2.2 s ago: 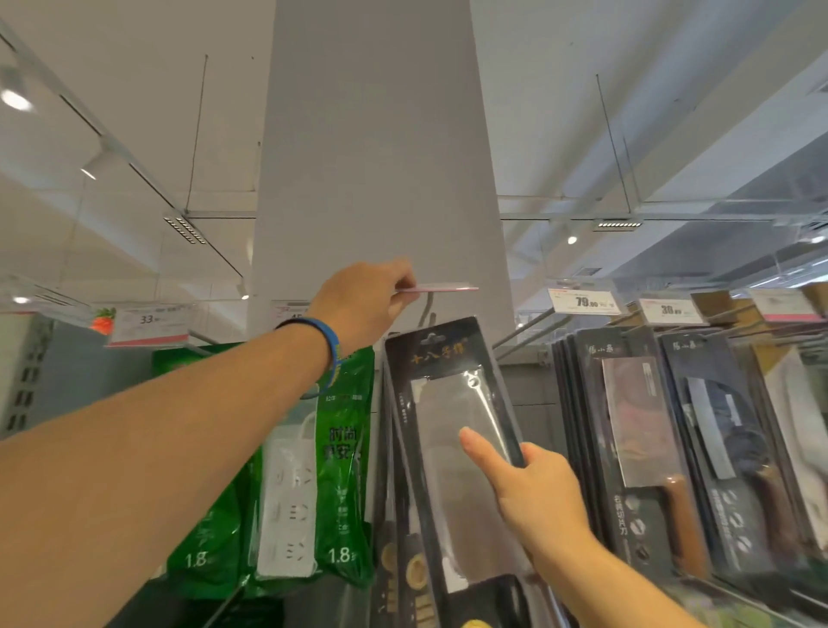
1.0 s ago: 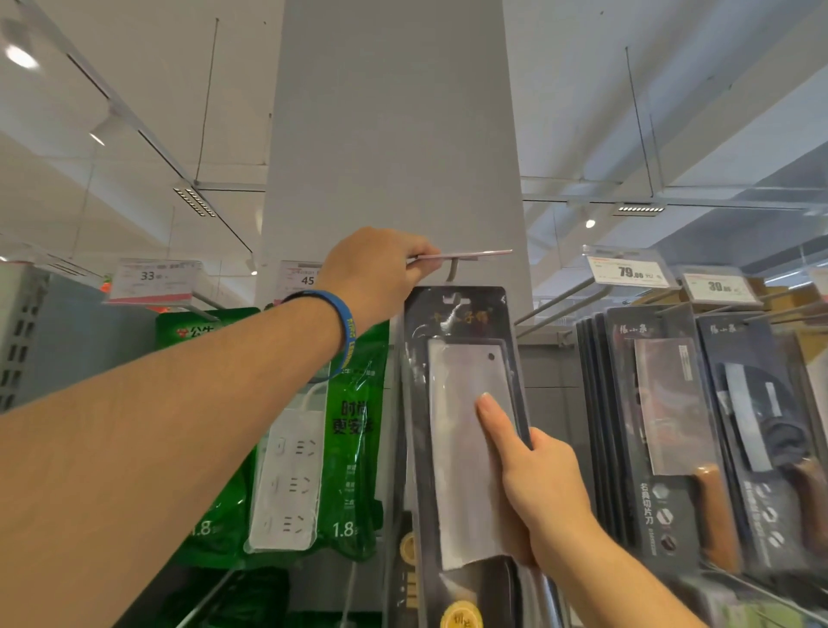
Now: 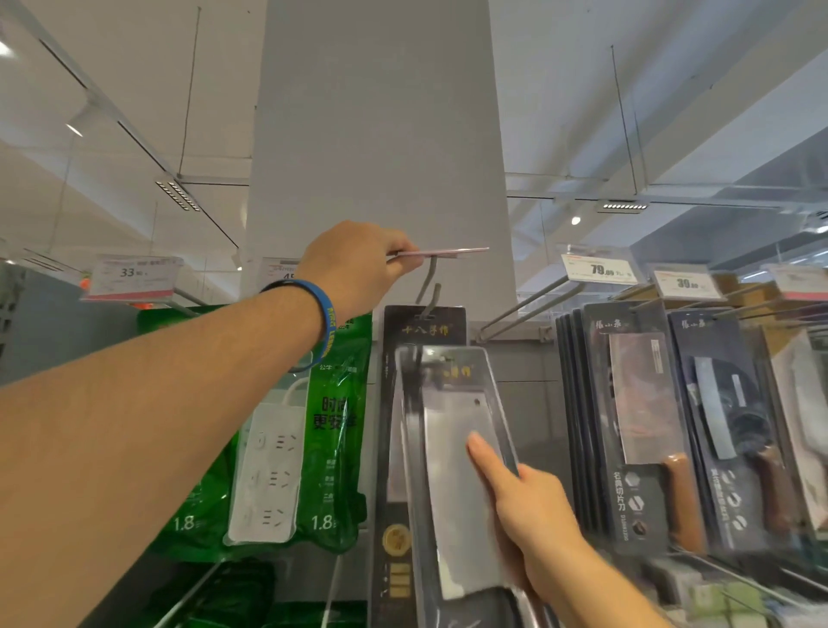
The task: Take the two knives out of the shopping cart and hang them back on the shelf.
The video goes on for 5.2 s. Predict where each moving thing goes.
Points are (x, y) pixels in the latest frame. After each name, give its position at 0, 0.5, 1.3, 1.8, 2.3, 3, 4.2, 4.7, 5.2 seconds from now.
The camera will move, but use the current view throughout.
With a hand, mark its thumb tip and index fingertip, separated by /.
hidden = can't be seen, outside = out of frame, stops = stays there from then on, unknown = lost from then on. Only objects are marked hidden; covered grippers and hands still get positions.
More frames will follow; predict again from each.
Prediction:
packaged cleaver with steel handle: (463, 531) (465, 467) (426, 466) (433, 468) (417, 465) hidden hidden hidden hidden
left hand: (420, 245)/(415, 248) (421, 242)/(405, 256) (420, 250)/(418, 245) (415, 266)/(418, 248) (422, 315)/(400, 258) unknown
right hand: (467, 433)/(477, 488) (471, 376)/(490, 417) (435, 383)/(459, 411) (431, 391)/(461, 414) (489, 414)/(513, 464) unknown

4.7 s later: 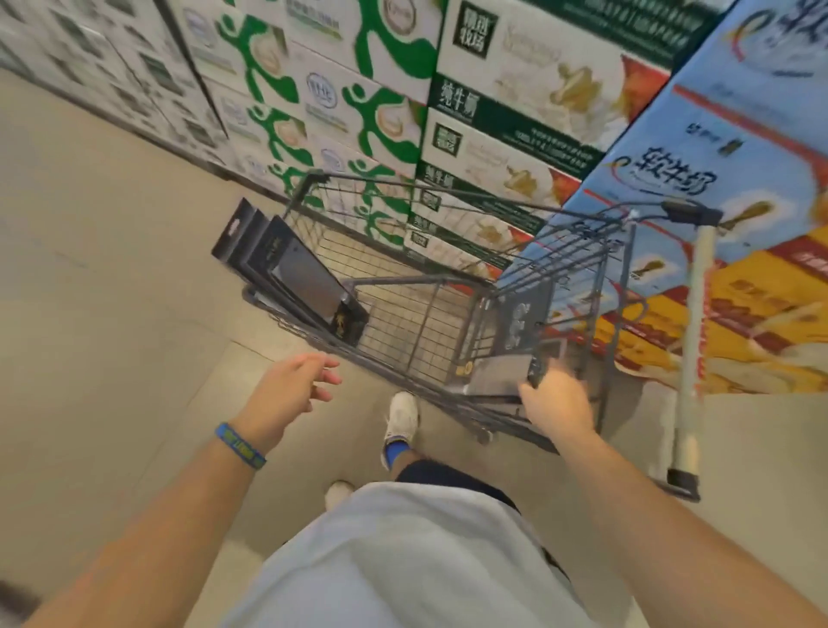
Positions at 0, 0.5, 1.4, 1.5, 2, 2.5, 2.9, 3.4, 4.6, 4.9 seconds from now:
packaged cleaver with steel handle: (498, 375) (498, 375) (483, 360) (479, 355) (468, 330) (381, 250) (358, 181) (391, 181) outside outside
packaged cleaver with black handle and gold characters: (310, 282) (310, 282) (313, 283) (312, 284) (339, 288) (358, 208) (326, 116) (338, 102) outside outside
left hand: (320, 358)/(336, 367) (285, 278)/(283, 276) (284, 254)/(268, 255) (289, 256)/(271, 249) (325, 276)/(317, 275) (354, 147)/(340, 170) (342, 144)/(343, 125) (378, 112)/(382, 129) outside outside
right hand: (526, 379)/(554, 363) (523, 358)/(538, 324) (501, 374)/(517, 350) (492, 362)/(506, 341) (472, 319)/(468, 325) (393, 211)/(396, 203) (375, 68)/(381, 54) (382, 184)/(411, 180) outside outside

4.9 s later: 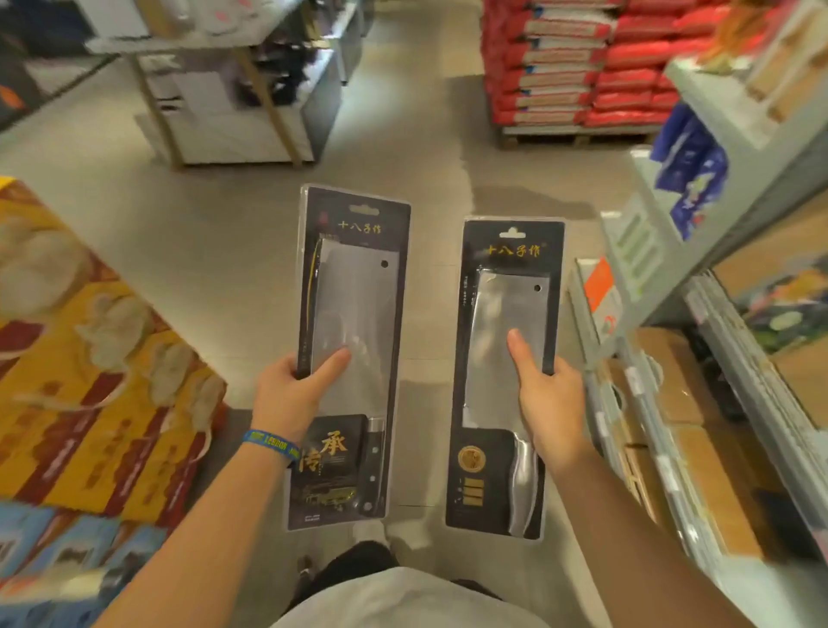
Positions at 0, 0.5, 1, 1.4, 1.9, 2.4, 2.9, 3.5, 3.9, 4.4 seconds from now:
packaged cleaver with steel handle: (502, 378) (611, 313) (825, 299) hidden hidden hidden hidden hidden hidden hidden
packaged cleaver with black handle and gold characters: (349, 360) (504, 261) (723, 238) outside hidden hidden hidden hidden hidden hidden
left hand: (352, 352)/(326, 383) (513, 238)/(486, 263) (731, 216)/(688, 252) outside unknown
right hand: (511, 333)/(508, 350) (659, 278)/(628, 316) outside unknown

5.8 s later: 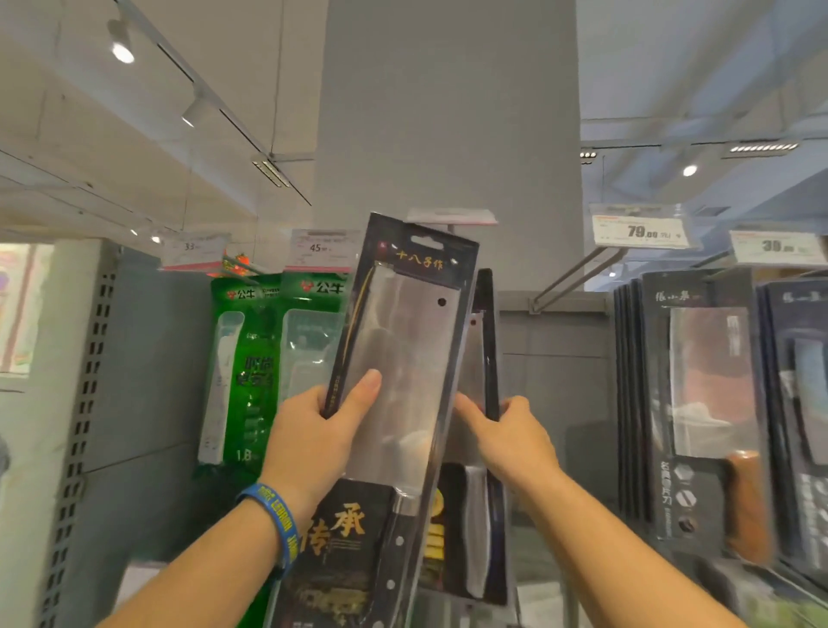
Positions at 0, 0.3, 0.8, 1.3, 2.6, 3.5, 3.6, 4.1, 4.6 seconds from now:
packaged cleaver with steel handle: (474, 447) (440, 432) stops
packaged cleaver with black handle and gold characters: (386, 434) (483, 448) (668, 508) (644, 465) (650, 460) (649, 455) (661, 452) (670, 453) (648, 457)
flip-up price tag marked 79: (639, 229) (639, 229) (639, 229) (667, 196) (658, 214) stops
left hand: (378, 377)/(355, 423) (471, 404)/(472, 428) (606, 330)/(597, 302) (624, 191)/(599, 205) (616, 213)/(612, 208) (616, 210)/(609, 212) stops
right hand: (470, 381)/(500, 401) (517, 417)/(509, 438) (690, 495)/(687, 493) (670, 442)/(715, 502) (684, 399)/(752, 472) (690, 387)/(672, 433) (695, 384)/(683, 444) (695, 394)/(678, 461) (665, 385)/(713, 457)

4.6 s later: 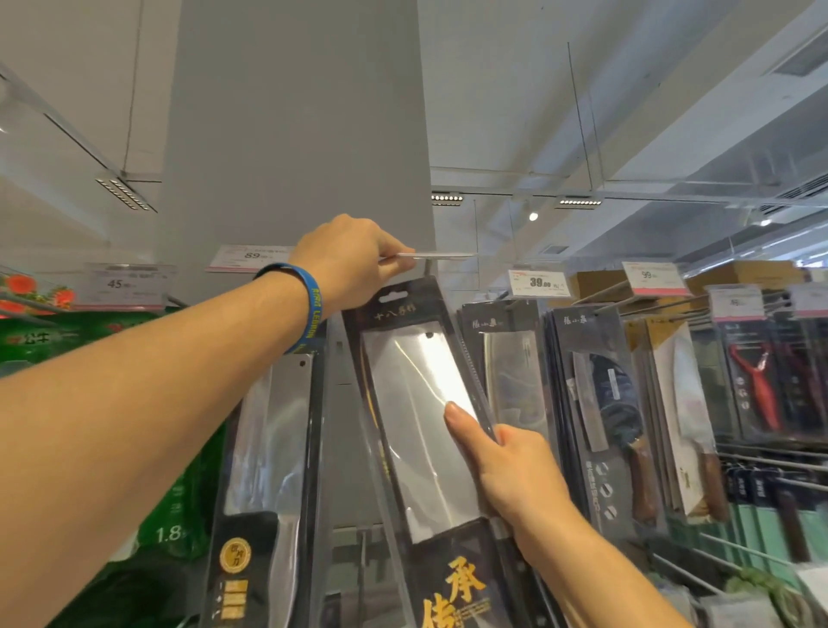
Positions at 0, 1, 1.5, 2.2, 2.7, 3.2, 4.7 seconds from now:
packaged cleaver with black handle and gold characters: (437, 466) (461, 456) (451, 463) (441, 453) (460, 447) (447, 450) (433, 448)
flip-up price tag marked 79: (433, 255) (432, 252) (438, 255) (435, 248) (438, 248) (430, 247) (432, 230)
left hand: (410, 252)/(410, 253) (410, 250)/(410, 253) (412, 252)/(413, 253) (410, 248)/(411, 247) (412, 245)/(412, 245) (409, 245)/(401, 257) (413, 221)/(403, 240)
right hand: (447, 400)/(488, 457) (467, 385)/(469, 435) (468, 383)/(474, 445) (459, 381)/(468, 447) (466, 362)/(501, 408) (457, 357)/(464, 404) (458, 374)/(480, 431)

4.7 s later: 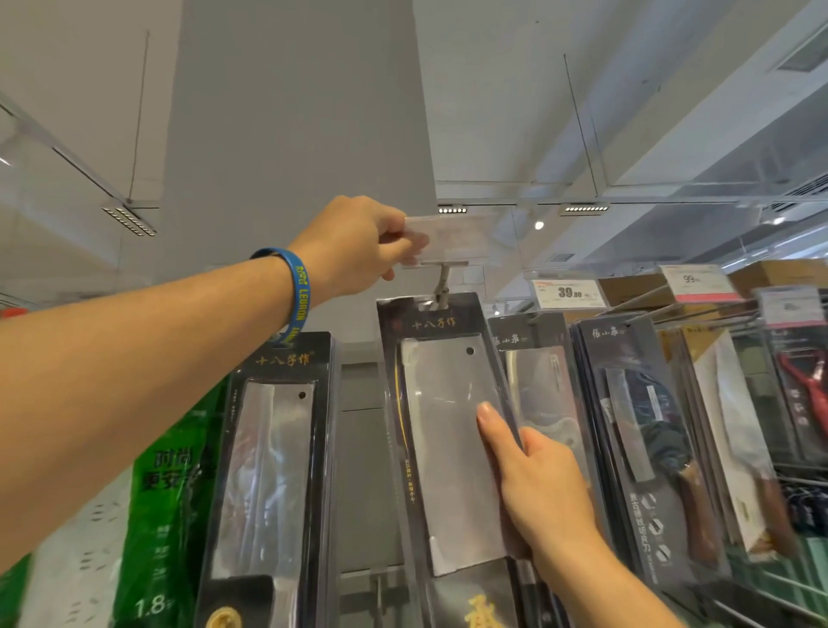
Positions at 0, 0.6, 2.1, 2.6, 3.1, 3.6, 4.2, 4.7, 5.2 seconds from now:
packaged cleaver with black handle and gold characters: (459, 499) (455, 490) (472, 478) (472, 487) (451, 483) (428, 473) (447, 485) hidden hidden
flip-up price tag marked 79: (448, 240) (446, 273) (446, 273) (446, 273) (446, 273) (446, 273) (446, 273) hidden hidden
left hand: (425, 231)/(414, 252) (447, 270)/(415, 301) (452, 297)/(446, 308) (431, 299)/(426, 299) (426, 313)/(414, 327) (412, 404)/(399, 409) (456, 605)/(455, 586) unknown
right hand: (486, 407)/(514, 473) (473, 413)/(494, 466) (476, 393)/(489, 403) (448, 292)/(452, 293) (445, 308)/(458, 311) (445, 391)/(461, 387) (523, 584)/(520, 573) unknown

